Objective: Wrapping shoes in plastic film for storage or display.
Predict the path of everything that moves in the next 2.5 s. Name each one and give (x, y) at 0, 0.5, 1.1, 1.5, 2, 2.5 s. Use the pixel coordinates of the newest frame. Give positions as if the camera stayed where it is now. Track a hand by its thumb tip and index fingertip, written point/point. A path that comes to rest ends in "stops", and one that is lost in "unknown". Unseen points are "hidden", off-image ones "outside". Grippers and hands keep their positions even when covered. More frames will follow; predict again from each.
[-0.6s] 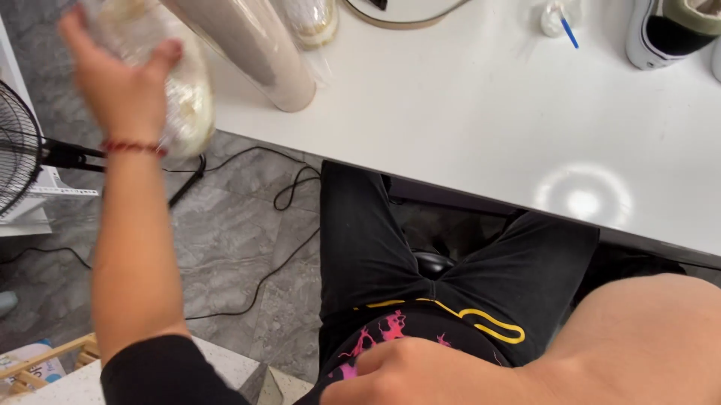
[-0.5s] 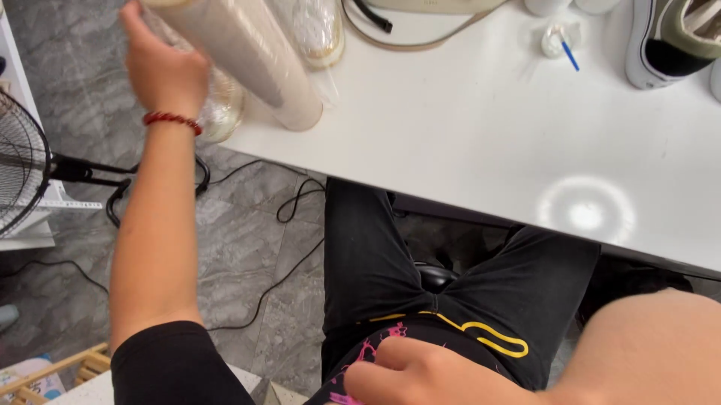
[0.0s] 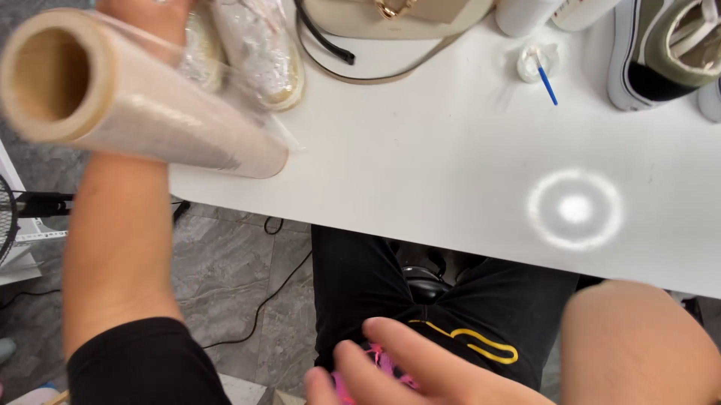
plastic-wrapped white shoe: (194, 39) (176, 21) stops
plastic-wrapped white shoe: (257, 43) (257, 43) outside outside stops
roll of plastic film: (163, 110) (163, 110) (163, 110) (163, 110) (202, 96) (185, 33)
left hand: outside outside outside outside (276, 124)/(222, 82) (276, 81)/(198, 43)
right hand: (390, 368)/(323, 362) (384, 330)/(340, 321) (417, 208)/(417, 191) (414, 204)/(430, 204) (408, 207)/(429, 207) (410, 187)/(434, 189)

